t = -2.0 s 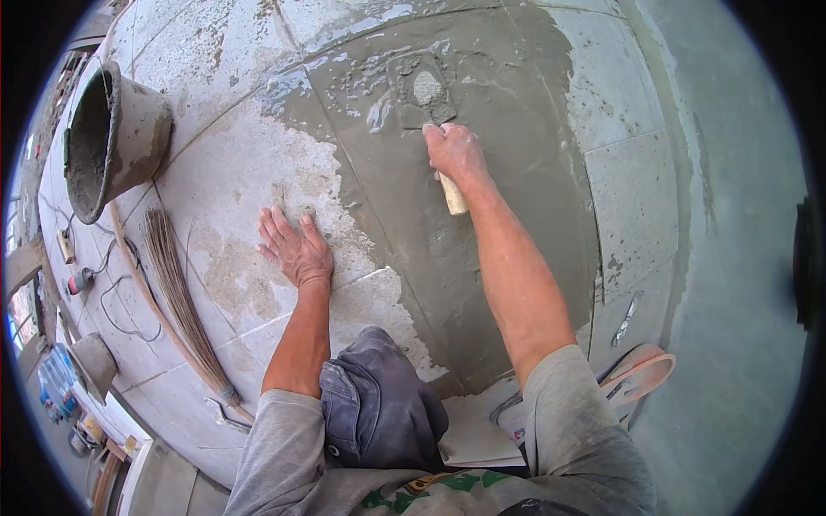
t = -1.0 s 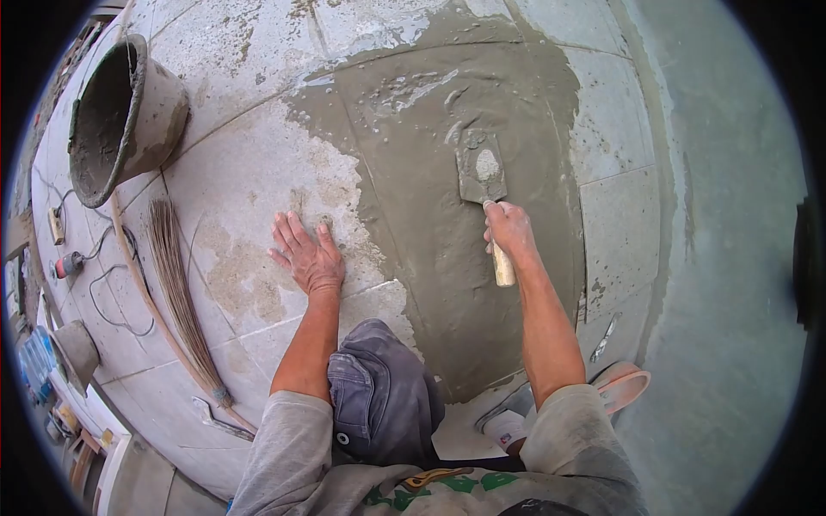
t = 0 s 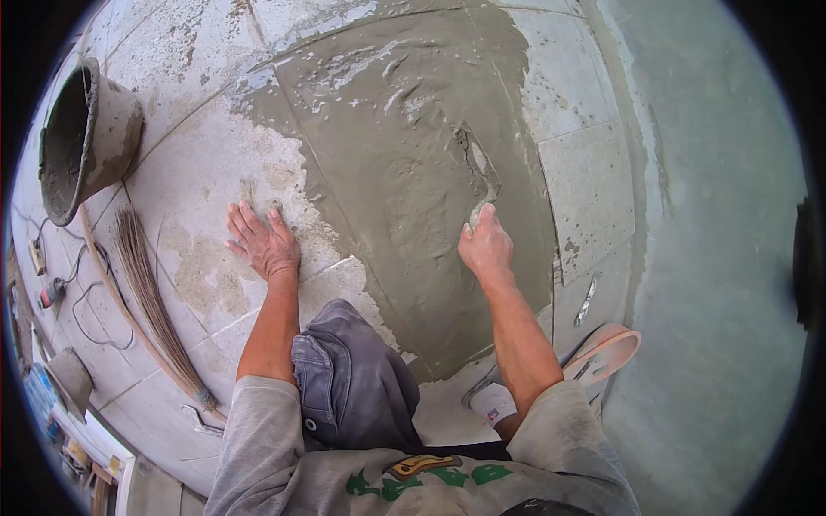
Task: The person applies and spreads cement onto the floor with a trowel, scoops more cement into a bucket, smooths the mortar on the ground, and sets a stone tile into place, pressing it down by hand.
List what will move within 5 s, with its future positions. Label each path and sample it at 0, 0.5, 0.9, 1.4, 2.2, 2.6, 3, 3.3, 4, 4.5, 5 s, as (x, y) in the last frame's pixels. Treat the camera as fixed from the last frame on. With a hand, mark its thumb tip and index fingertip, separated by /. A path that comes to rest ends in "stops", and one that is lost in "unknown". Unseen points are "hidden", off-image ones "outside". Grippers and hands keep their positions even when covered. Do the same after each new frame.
wooden-handled cement trowel: (485, 193) (490, 200) (487, 216) (494, 236) (432, 220) (458, 210) (434, 261) (453, 311) (487, 279) (145, 108) (62, 176)
right hand: (467, 224)/(485, 212) (464, 234)/(482, 222) (468, 246)/(485, 237) (469, 257)/(487, 252) (418, 229)/(415, 236) (450, 212)/(444, 221) (429, 272)/(424, 279) (443, 319)/(439, 324) (462, 302)/(484, 294) (125, 161)/(153, 143) (48, 160)/(62, 150)

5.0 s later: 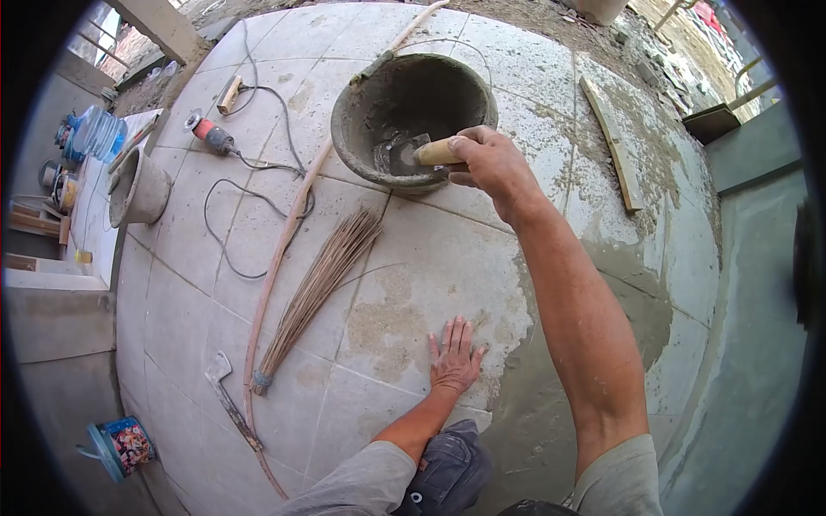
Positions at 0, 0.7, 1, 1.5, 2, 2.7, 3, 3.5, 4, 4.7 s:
wooden-handled cement trowel: (423, 155) (484, 167) (484, 167) (484, 167) (484, 167) (484, 167) hidden hidden hidden hidden
square gray stone tile: (663, 445) (663, 445) (663, 445) (663, 445) (613, 451) (623, 484) (617, 490) (565, 493) (536, 486) (530, 484)
left hand: (481, 350)/(468, 322) (482, 348)/(470, 322) (456, 313)/(441, 293) (561, 460)/(554, 441) (561, 500)/(550, 492) (586, 497)/(579, 495) (585, 488)/(574, 486) (499, 498)/(493, 493) (462, 496)/(458, 493) (458, 494)/(454, 490)
right hand: (454, 141)/(453, 146) outside outside (625, 502)/(631, 502) (630, 487)/(640, 488) (640, 510)/(639, 509) (632, 513)/(629, 512) outside/(585, 515) (571, 506)/(571, 505) (569, 505)/(570, 503)

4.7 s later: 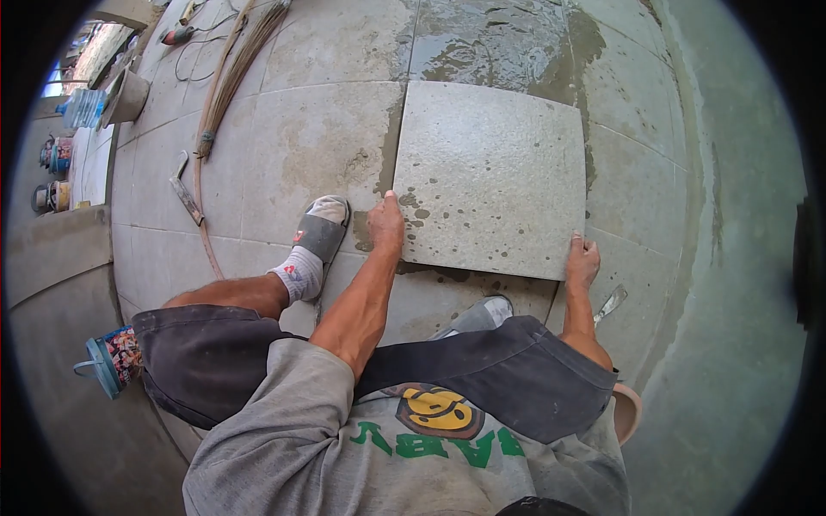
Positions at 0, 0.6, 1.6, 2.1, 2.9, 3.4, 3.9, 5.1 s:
left hand: (389, 192)/(394, 207) (397, 200)/(393, 206) (396, 209)/(390, 205) (396, 211)/(388, 210) (435, 196)/(422, 174) (471, 275)/(491, 236) (470, 266)/(486, 227) (488, 222)/(497, 159)
right hand: (576, 234)/(580, 244) (569, 236)/(576, 244) (567, 247)/(569, 247) (565, 246)/(568, 249) (560, 258)/(570, 254) (554, 279)/(566, 269) (548, 263)/(565, 249) (521, 260)/(541, 224)

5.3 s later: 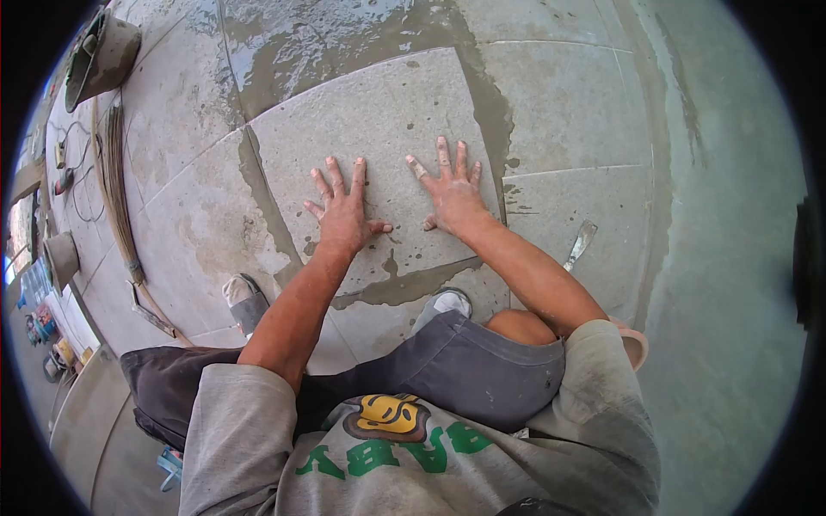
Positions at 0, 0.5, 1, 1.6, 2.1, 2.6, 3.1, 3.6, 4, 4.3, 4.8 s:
square gray stone tile: (374, 168) (390, 167) (392, 153) (386, 147) (390, 156) (390, 157) (385, 155) (385, 170) stops
left hand: (386, 234)/(362, 162) (367, 223)/(322, 167) unknown
right hand: (430, 220)/(414, 159) (424, 222)/(403, 160) (422, 218)/(405, 156) (424, 223)/(407, 159) (415, 226)/(408, 159) (401, 211)/(384, 146) (326, 181)/(289, 143) (326, 160)/(338, 145) (544, 266)/(535, 276) (479, 381)/(484, 383) (362, 159)/(372, 124)

